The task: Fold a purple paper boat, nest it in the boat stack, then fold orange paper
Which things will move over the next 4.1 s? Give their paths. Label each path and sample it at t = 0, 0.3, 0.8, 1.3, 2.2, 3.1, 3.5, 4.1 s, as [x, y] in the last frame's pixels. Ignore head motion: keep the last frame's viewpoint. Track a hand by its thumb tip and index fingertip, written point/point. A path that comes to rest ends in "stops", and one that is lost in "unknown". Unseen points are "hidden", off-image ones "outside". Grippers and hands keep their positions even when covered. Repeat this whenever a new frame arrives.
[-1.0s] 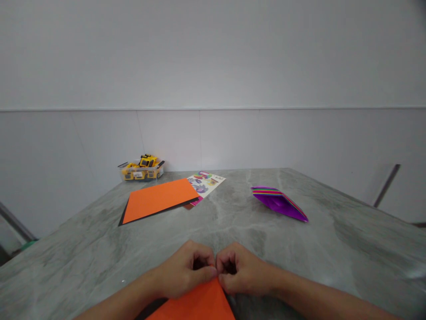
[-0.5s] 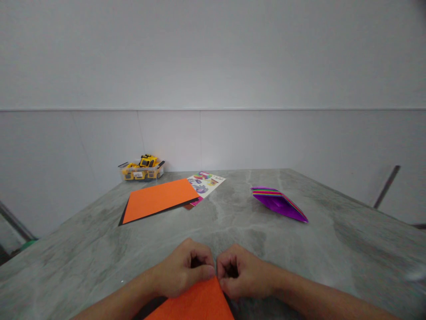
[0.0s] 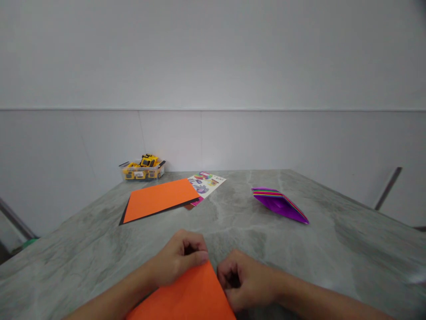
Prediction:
orange paper sheet: [189, 298] [192, 301] [195, 303] [195, 303] [189, 295] [183, 284] [181, 267] [174, 205]
left hand: [212, 257]/[199, 267] [215, 261]/[202, 270] [218, 265]/[206, 275] [219, 266]/[206, 276] [210, 248]/[198, 257] [185, 220]/[180, 229] [169, 204]/[166, 210] [154, 191]/[155, 191]
right hand: [226, 307]/[229, 301] [221, 280]/[224, 283] [222, 278]/[223, 280] [225, 282]/[225, 284] [227, 282]/[227, 283] [229, 276]/[231, 276] [238, 251]/[241, 252] [240, 219]/[241, 223]

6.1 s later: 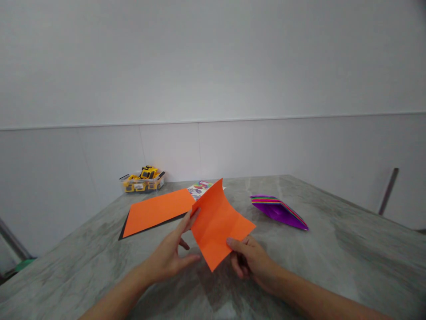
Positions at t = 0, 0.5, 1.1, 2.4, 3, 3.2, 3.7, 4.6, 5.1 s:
orange paper sheet: [218, 227] [210, 226] [219, 224] [230, 279] [230, 279] [229, 239] [218, 247] [212, 251] [214, 272]
left hand: [197, 254]/[196, 212] [197, 242]/[193, 217] [195, 229]/[204, 227] [214, 266]/[208, 290] [212, 262]/[216, 284] [198, 231]/[201, 238] [191, 235]/[189, 241] [198, 243]/[196, 224] [214, 272]/[221, 241]
right hand: [227, 239]/[238, 271] [228, 241]/[217, 260] [237, 229]/[229, 226] [223, 247]/[223, 239] [227, 239]/[219, 240] unknown

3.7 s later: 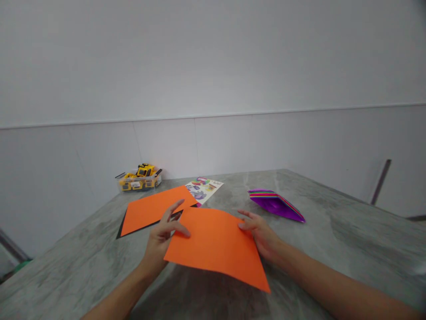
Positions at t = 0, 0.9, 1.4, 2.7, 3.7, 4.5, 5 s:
orange paper sheet: [216, 243] [211, 247] [212, 267] [216, 247] [215, 247] stops
left hand: [189, 232]/[187, 237] [196, 240]/[194, 221] [212, 267]/[220, 236] [203, 272]/[205, 252] [203, 264]/[208, 243] [200, 267]/[202, 235] [193, 249]/[201, 245]
right hand: [239, 227]/[235, 211] [230, 236]/[227, 211] [214, 290]/[202, 248] [217, 257]/[205, 235] [216, 262]/[210, 237] [214, 264]/[209, 238] unknown

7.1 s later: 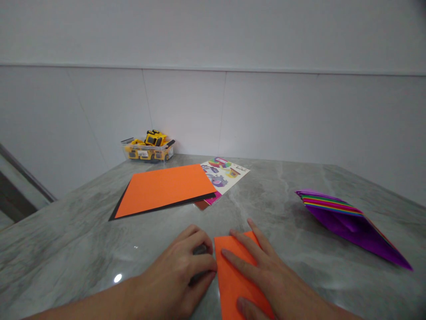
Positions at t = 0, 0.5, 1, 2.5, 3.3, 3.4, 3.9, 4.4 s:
left hand: [214, 269]/[225, 276] [214, 272]/[214, 285] [213, 271]/[213, 283] [206, 254]/[217, 257] [205, 254]/[216, 254] [203, 252]/[217, 253] [200, 245]/[218, 244] [201, 246]/[216, 236]

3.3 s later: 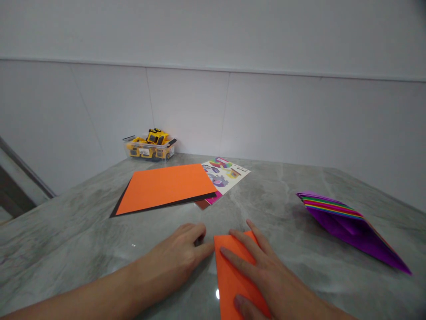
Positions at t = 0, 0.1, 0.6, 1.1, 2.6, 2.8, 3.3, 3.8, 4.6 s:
orange paper sheet: [240, 278] [241, 278] [239, 276] [240, 278] [240, 281] [240, 281] [239, 282] [236, 282] [248, 261]
left hand: [206, 253]/[216, 253] [203, 251]/[218, 253] [201, 244]/[218, 244] [202, 246]/[216, 235] [209, 257]/[213, 229] [208, 257]/[214, 233] outside/[229, 238] outside/[230, 238] [240, 266]/[219, 217]
right hand: [238, 305]/[223, 254] [239, 306]/[223, 255] [235, 304]/[223, 252] [237, 304]/[222, 252] [237, 303]/[222, 252] [236, 304]/[221, 252] [235, 299]/[222, 246] [231, 308]/[222, 244] [260, 263]/[249, 253]

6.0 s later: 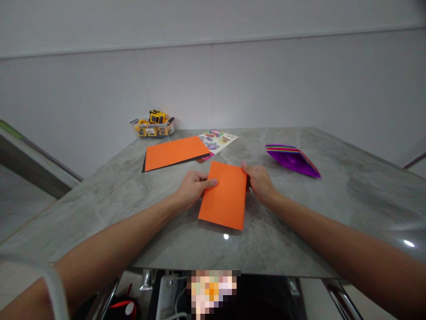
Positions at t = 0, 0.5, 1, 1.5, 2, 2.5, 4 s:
orange paper sheet: [224, 196] [224, 193] [222, 190] [220, 183] [218, 177] [215, 175] [221, 171]
left hand: [221, 183]/[222, 185] [220, 182]/[221, 184] [218, 179]/[218, 182] [215, 175]/[215, 178] [209, 170]/[210, 173] [207, 168]/[207, 174] [218, 182]/[224, 187]
right hand: [240, 163]/[245, 181] [235, 168]/[236, 182] [233, 170]/[238, 186] [229, 176]/[234, 193] [225, 184]/[228, 200] [223, 193]/[222, 195] [226, 189]/[226, 189]

